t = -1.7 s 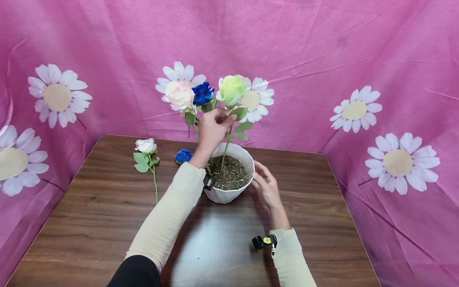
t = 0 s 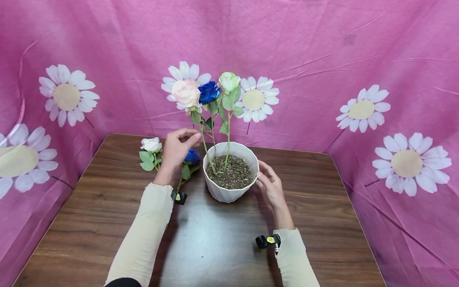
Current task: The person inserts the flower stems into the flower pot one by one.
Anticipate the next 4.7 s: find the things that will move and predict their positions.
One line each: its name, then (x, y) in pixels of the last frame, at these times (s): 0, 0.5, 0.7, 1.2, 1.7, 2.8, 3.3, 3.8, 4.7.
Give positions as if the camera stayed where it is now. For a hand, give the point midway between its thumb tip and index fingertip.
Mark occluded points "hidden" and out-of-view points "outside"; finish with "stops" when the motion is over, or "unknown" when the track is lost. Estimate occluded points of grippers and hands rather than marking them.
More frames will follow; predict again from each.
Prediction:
white rose: (156, 165) (156, 165) (156, 165) (156, 165) (159, 179) (156, 179) (157, 176) (158, 169) (157, 150)
left hand: (202, 134) (182, 144) (172, 151) (164, 168) (161, 175) (163, 175) (161, 173) (158, 167) (155, 149)

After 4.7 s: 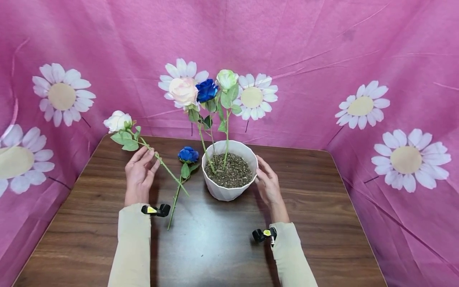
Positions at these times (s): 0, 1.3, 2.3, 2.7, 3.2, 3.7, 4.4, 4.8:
white rose: (152, 151) (160, 116) (214, 123) (229, 121) (242, 123) (241, 128) stops
left hand: (153, 148) (172, 119) (221, 129) (235, 128) (246, 131) (245, 138) stops

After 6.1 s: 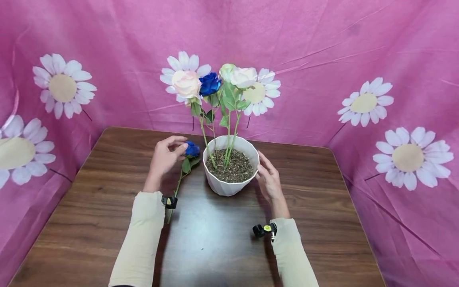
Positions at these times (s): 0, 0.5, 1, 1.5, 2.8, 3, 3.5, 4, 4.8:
blue rose: (181, 176) (181, 176) (180, 176) (182, 174) (177, 153) (177, 152) (176, 148) (172, 137) (201, 124)
left hand: (191, 142) (180, 167) (184, 175) (186, 174) (180, 154) (179, 152) (177, 147) (173, 135) (198, 122)

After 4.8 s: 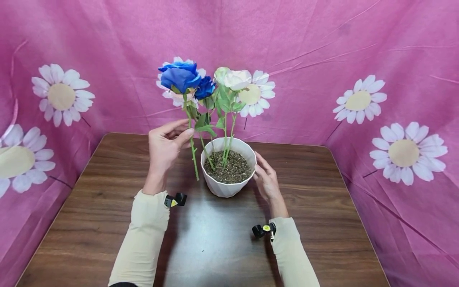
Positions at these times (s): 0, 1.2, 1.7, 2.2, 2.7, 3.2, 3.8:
blue rose: (190, 124) (236, 122) (246, 124) (248, 128) (248, 132) (245, 135) (247, 138)
left hand: (194, 124) (241, 122) (252, 127) (253, 130) (253, 137) (249, 141) (250, 144)

